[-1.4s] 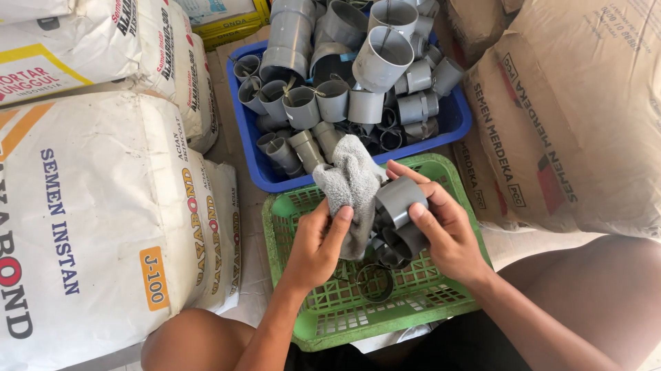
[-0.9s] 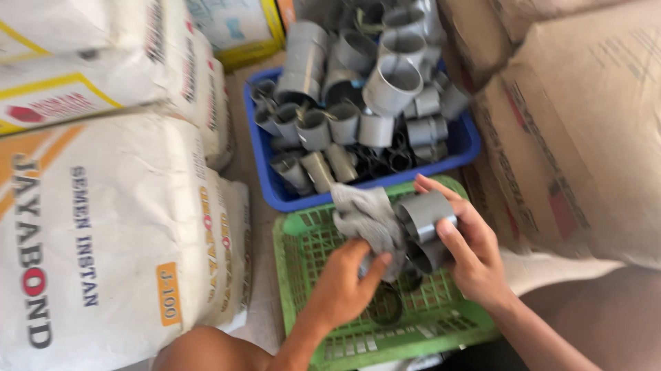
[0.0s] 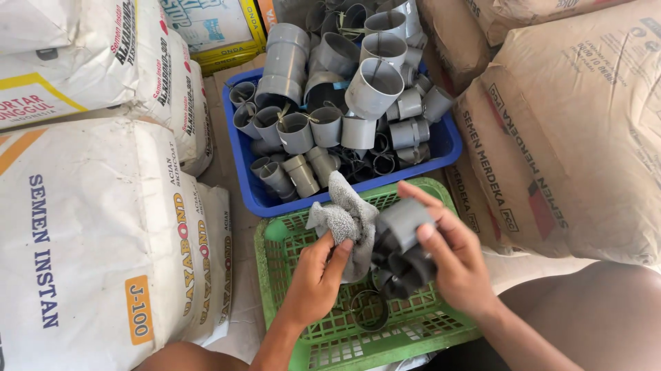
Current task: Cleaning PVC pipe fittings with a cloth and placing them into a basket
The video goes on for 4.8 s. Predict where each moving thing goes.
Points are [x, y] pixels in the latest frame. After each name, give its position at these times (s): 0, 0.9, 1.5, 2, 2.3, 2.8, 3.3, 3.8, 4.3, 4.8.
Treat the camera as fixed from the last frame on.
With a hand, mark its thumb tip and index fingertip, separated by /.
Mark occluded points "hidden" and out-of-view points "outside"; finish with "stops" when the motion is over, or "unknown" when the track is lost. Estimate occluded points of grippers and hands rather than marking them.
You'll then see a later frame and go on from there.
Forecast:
gray cleaning cloth: [346, 220] [348, 236] [338, 226] [344, 231] [351, 232] [350, 236] [339, 243] [337, 243] [346, 248] [344, 256]
bundle of gray PVC pipe fittings: [404, 247] [392, 248] [393, 260] [386, 273] [407, 251] [410, 253] [389, 250] [397, 252] [384, 296] [381, 301]
left hand: [350, 245]/[365, 226] [369, 262]/[377, 236] [353, 258]/[347, 281] [350, 256]/[346, 280] [350, 253]/[330, 279] [343, 254]/[320, 277] [382, 285]/[390, 246] [358, 257]/[373, 256] [368, 273]/[364, 279] [362, 277]/[359, 292]
right hand: [422, 230]/[404, 223] [398, 240]/[403, 250] [402, 259]/[392, 262] [397, 270]/[395, 278] [421, 235]/[413, 244] [432, 228]/[422, 237] [397, 255]/[406, 264] [406, 241]/[410, 249] [382, 299]/[382, 300] [384, 283]/[354, 243]

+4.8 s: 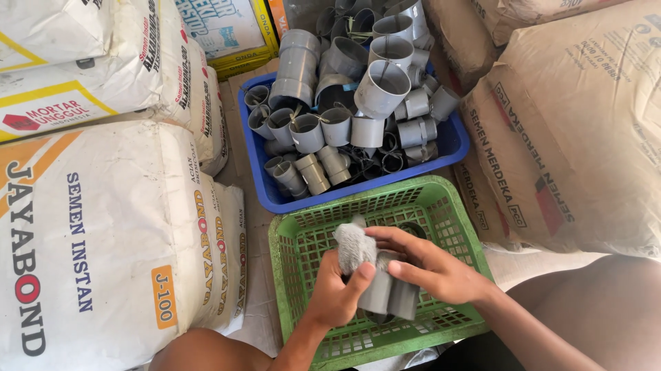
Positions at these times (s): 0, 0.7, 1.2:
gray cleaning cloth: [353, 245] [341, 210] [369, 205]
bundle of gray PVC pipe fittings: [388, 286] [378, 245] [378, 244]
left hand: [370, 264]/[367, 280] [331, 215]/[333, 227] [376, 244]/[369, 249]
right hand: [391, 268]/[362, 233] [378, 264]/[386, 226] [371, 267]/[379, 228]

